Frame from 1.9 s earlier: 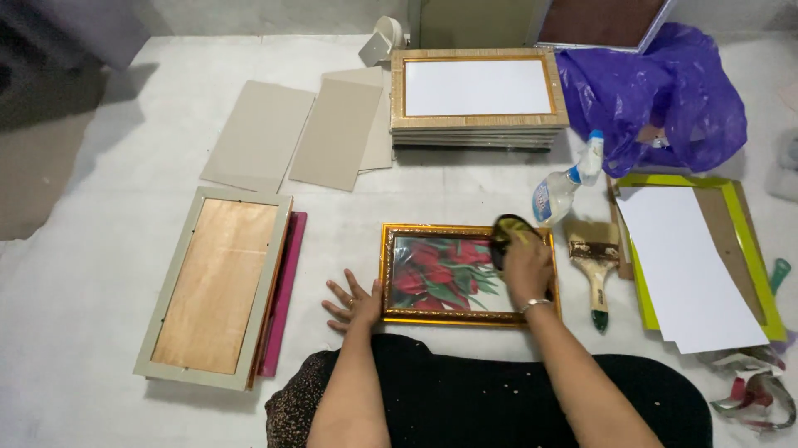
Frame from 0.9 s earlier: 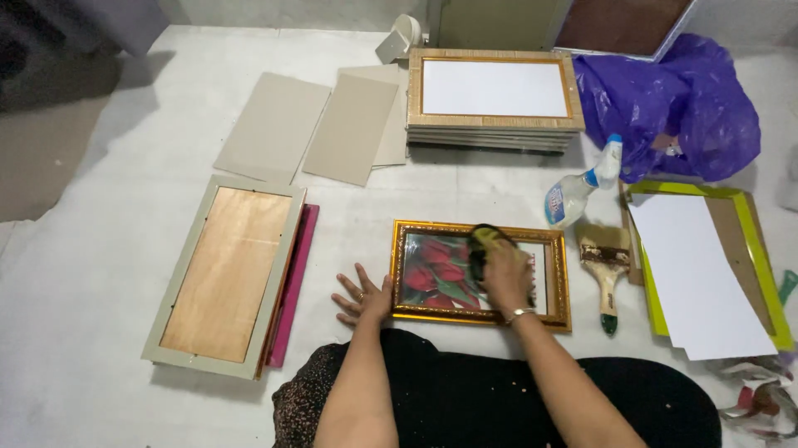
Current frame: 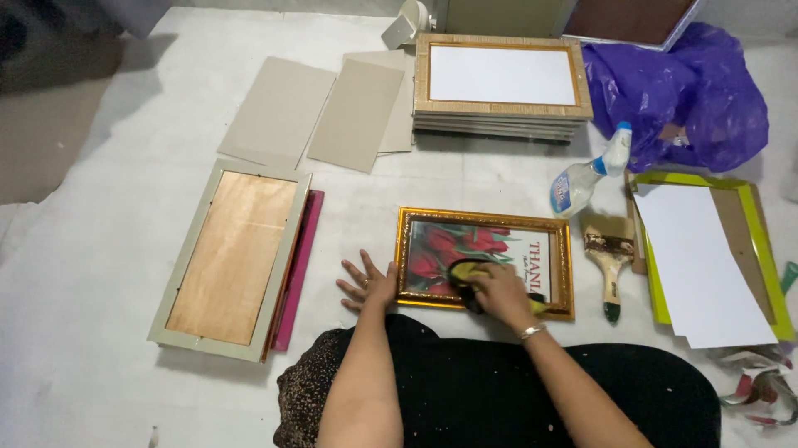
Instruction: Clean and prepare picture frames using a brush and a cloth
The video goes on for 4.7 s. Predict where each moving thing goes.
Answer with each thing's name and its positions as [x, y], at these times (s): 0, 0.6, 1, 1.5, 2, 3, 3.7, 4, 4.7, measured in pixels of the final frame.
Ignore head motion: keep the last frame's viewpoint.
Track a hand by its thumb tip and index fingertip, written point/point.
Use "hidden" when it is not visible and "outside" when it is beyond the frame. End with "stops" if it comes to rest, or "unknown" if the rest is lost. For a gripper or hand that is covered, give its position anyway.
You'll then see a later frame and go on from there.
yellow-green and black cloth: [478, 280] [430, 283] [472, 283] [437, 236] [467, 228] [494, 270] [543, 248] [545, 267] [423, 276]
right hand: [479, 291]/[472, 279] [419, 298]/[413, 282] [465, 297]/[463, 281] [432, 248]/[427, 234] [466, 237]/[461, 217] [503, 283]/[483, 262] [547, 261]/[534, 239] [555, 276]/[543, 257] [417, 292]/[407, 268]

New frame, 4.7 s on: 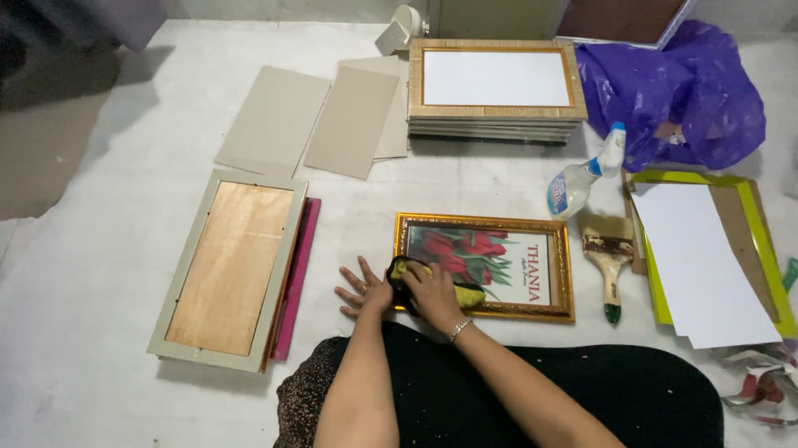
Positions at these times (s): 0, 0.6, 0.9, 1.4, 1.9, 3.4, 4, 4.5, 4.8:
yellow-green and black cloth: [420, 281] [491, 243] [435, 259] [537, 247] [423, 279] [443, 248] [532, 270] [442, 297] [475, 275]
right hand: [415, 298]/[404, 274] [469, 244]/[470, 221] [416, 271]/[406, 250] [526, 256]/[537, 237] [420, 297]/[409, 275] [433, 254]/[432, 235] [521, 280]/[525, 264] [434, 283]/[426, 267] [488, 246]/[488, 241]

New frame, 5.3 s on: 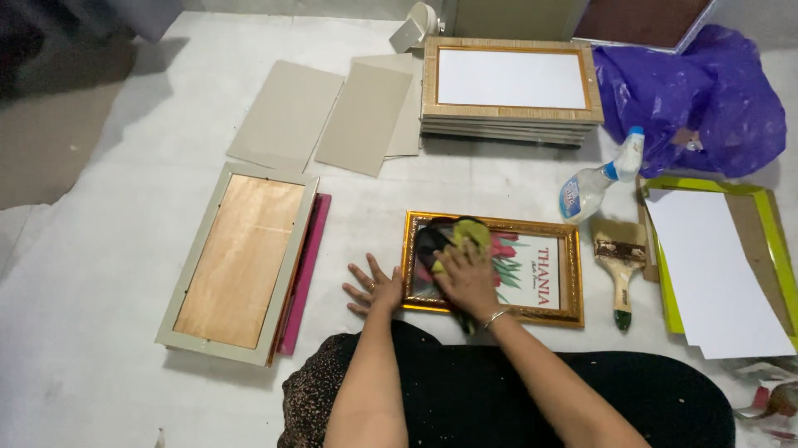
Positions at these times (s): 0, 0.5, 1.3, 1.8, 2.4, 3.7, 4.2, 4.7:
yellow-green and black cloth: [454, 249] [535, 244] [544, 262] [455, 266] [424, 273] [564, 245] [570, 299] [428, 265]
right hand: [436, 275]/[434, 253] [505, 244]/[529, 226] [515, 265]/[534, 250] [440, 287]/[440, 262] [417, 308]/[413, 283] [564, 246]/[571, 227] [559, 305]/[569, 292] [416, 292]/[415, 270]

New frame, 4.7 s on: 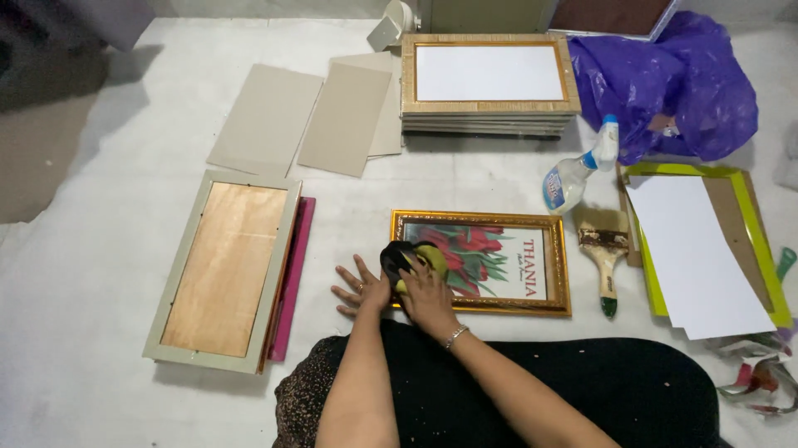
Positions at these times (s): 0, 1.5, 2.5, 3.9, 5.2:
yellow-green and black cloth: [414, 264] [436, 254] [507, 262] [475, 219] [553, 247]
left hand: [381, 268]/[354, 258] [386, 264]/[357, 257] [498, 285]/[484, 258] [489, 243]/[489, 221] [562, 272]/[564, 254]
right hand: [403, 291]/[401, 269] [429, 285]/[424, 261] [562, 288]/[562, 277] [566, 255]/[563, 252] [583, 248]/[575, 243]

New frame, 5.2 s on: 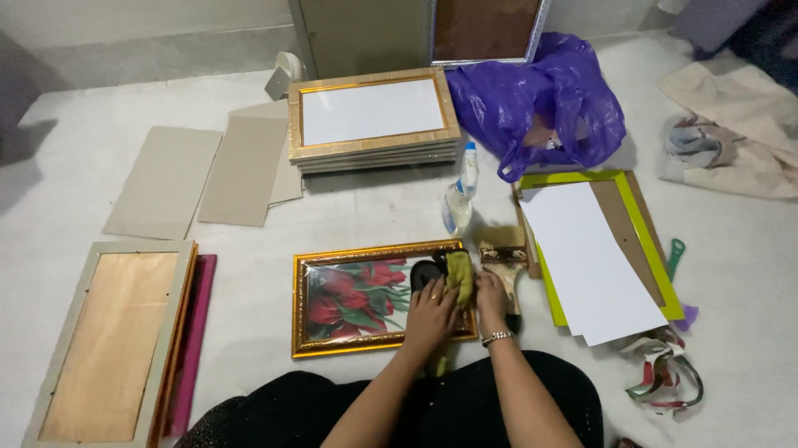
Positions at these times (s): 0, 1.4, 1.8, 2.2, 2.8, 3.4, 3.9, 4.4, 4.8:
yellow-green and black cloth: [446, 284] [413, 302] [387, 255] [385, 293] [355, 307] [370, 265] [372, 282] [456, 289] [377, 306]
left hand: [458, 307]/[457, 289] [414, 337]/[416, 313] [399, 272]/[393, 248] [384, 321]/[384, 300] [357, 341]/[355, 319] [391, 276]/[374, 258] [385, 297]/[371, 286] [479, 328]/[465, 306] [364, 340]/[371, 322]

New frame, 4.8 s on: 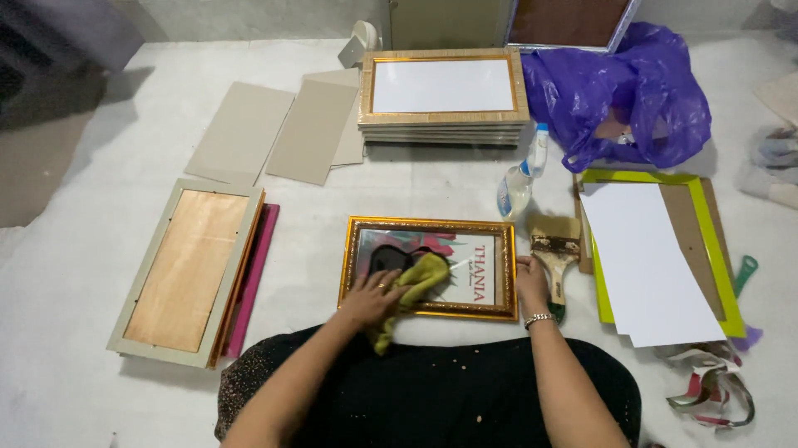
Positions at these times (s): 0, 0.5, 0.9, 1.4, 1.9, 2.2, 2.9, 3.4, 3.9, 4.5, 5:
gold picture frame with red tulip print: [429, 268] [427, 269] [431, 265] [436, 271] [431, 275] [379, 264] [163, 278] [169, 277] [169, 276] stops
yellow-green and black cloth: [410, 276] [315, 254] [303, 261] stops
left hand: [396, 304]/[405, 288] [310, 274]/[309, 248] [370, 283]/[350, 269] [363, 281]/[349, 277] [349, 287]/[352, 296] [303, 299]/[304, 303] [105, 360]/[113, 365] [113, 351]/[124, 360] [151, 347]/[126, 370] [324, 274]/[302, 256] [350, 182]/[337, 164]
right hand: [521, 269]/[515, 260] [516, 274]/[511, 263] [505, 284]/[518, 279] [512, 278]/[517, 277] [533, 276]/[522, 277] [489, 278]/[465, 299] [203, 288]/[210, 277] [208, 288]/[215, 276] [322, 295]/[323, 291] [439, 281]/[426, 276] [468, 149]/[476, 146]

